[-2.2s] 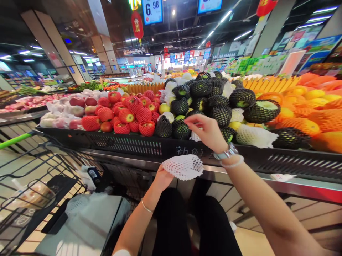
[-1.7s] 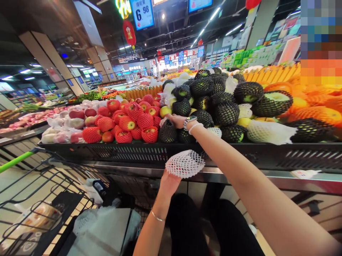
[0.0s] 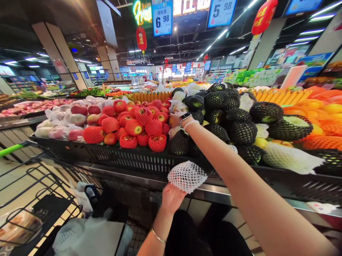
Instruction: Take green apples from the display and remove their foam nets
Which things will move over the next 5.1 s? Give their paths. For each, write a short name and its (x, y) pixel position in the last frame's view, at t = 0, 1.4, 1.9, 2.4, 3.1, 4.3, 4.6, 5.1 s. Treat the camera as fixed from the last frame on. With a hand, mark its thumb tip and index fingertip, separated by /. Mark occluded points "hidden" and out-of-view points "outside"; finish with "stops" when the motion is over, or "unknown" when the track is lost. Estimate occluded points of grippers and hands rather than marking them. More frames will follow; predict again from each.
white foam net: (187, 176) (204, 208) (210, 216) (218, 226) (236, 223) (221, 218) (222, 219) (228, 221)
green apple: hidden (240, 212) (233, 221) (227, 225) (239, 220) (222, 218) (222, 215) (227, 219)
left hand: (175, 179)/(179, 171) (200, 200)/(206, 196) unknown
right hand: (169, 123)/(169, 117) (245, 212)/(234, 193) (243, 221)/(235, 198) (256, 233)/(233, 205) (256, 219)/(241, 210) (222, 237)/(220, 204) (250, 222)/(236, 200) (238, 218)/(222, 207)

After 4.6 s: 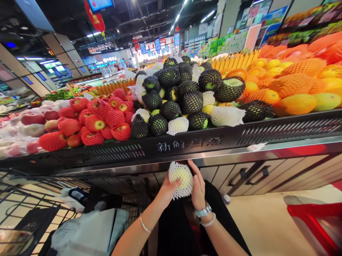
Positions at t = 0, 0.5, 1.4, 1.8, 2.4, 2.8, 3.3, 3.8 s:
white foam net: (180, 180) (186, 180) (176, 188) (175, 186) (177, 183) (173, 184) (172, 187) (173, 191)
green apple: (181, 177) (186, 178) (175, 184) (175, 183) (177, 182) (173, 183) (172, 186) (173, 190)
left hand: (181, 180)/(178, 169) (193, 195)/(182, 170) (172, 170)/(174, 168) (169, 172)/(174, 172) (170, 173)/(171, 169) (163, 171)/(170, 167) (165, 174)/(171, 172) (172, 178)/(175, 179)
right hand: (197, 175)/(190, 163) (194, 175)/(184, 171) (181, 171)/(178, 161) (171, 207)/(181, 185) (190, 179)/(183, 181) (183, 180)/(178, 171) (179, 179)/(174, 179) (175, 183)/(171, 177)

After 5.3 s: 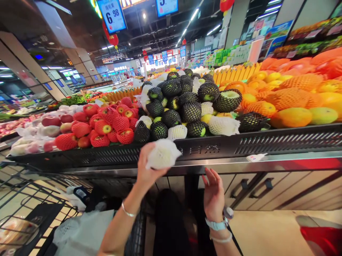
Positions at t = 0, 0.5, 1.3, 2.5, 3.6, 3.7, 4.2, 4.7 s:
white foam net: (163, 154) (152, 116) (150, 119) stops
green apple: (163, 154) (152, 116) stops
black foam net: hidden hidden hidden (110, 240) (178, 189) (184, 191) (194, 193) (200, 203)
left hand: (168, 164)/(156, 145) (156, 123)/(149, 111) (114, 162)/(116, 162) (119, 219)/(120, 218) (163, 189)/(162, 189) (169, 187)/(168, 187) (178, 186)/(180, 191) (185, 203)/(190, 214)
right hand: (220, 180)/(212, 171) (209, 181)/(206, 178) (214, 187)/(211, 185) (201, 189)/(198, 187) (197, 197)/(195, 197) (200, 198)/(197, 198) (207, 199)/(198, 191) (199, 209)/(193, 198)

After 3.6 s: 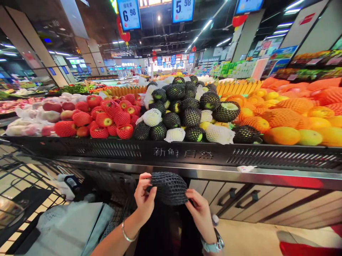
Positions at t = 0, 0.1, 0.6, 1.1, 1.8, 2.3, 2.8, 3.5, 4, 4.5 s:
black foam net: (169, 188) (175, 190) (183, 193) (188, 204) (188, 204) (175, 188) (174, 186) (171, 181) stops
left hand: (155, 185)/(154, 186) (161, 184)/(160, 185) (169, 185)/(170, 190) (174, 202)/(177, 213) (177, 208)/(184, 219) (171, 196)/(181, 191) (169, 195)/(182, 189) (165, 190)/(175, 188) (163, 189)/(170, 185) (163, 188)/(168, 188)
right hand: (186, 197)/(183, 198) (189, 198)/(186, 198) (195, 200)/(187, 192) (186, 210)/(182, 199) (191, 206)/(188, 202) (208, 125)/(210, 124) (200, 127)/(206, 124) (206, 126)/(209, 111) (207, 123)/(211, 108) (206, 124)/(214, 111)

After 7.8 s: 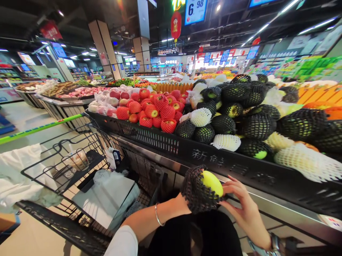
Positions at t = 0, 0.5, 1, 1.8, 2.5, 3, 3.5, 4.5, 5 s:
black foam net: hidden (203, 190) (214, 192) (205, 177) (203, 182) (203, 181) (204, 184) (215, 193) (224, 195)
green apple: hidden (214, 188) (224, 190) (208, 179) (207, 183) (206, 183) (207, 185) (217, 192) (223, 197)
right hand: (219, 199)/(220, 185) (229, 196)/(226, 188) (213, 191)/(231, 183) (214, 189)/(220, 176) (206, 193)/(215, 179) (207, 194)/(217, 182) (205, 191)/(213, 179) (212, 197)/(210, 194) (214, 205)/(216, 210)

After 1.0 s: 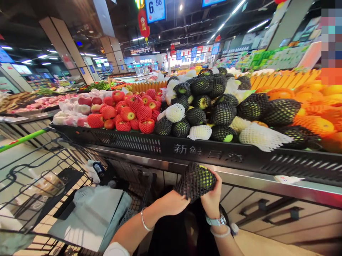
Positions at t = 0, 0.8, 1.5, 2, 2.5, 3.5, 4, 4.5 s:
black foam net: (196, 182) (185, 171) (185, 175) (185, 175) (186, 177) (198, 183) (205, 183) (203, 184)
green apple: (204, 178) (188, 172) (188, 176) (188, 176) (188, 178) (199, 182) (204, 185) (204, 187)
right hand: (195, 182)/(208, 170) (194, 180)/(198, 166) (189, 185)/(196, 170) (190, 186)/(197, 172) (188, 184)/(194, 171) (195, 188)/(194, 185) (197, 194)/(200, 198) (202, 197)/(210, 210)

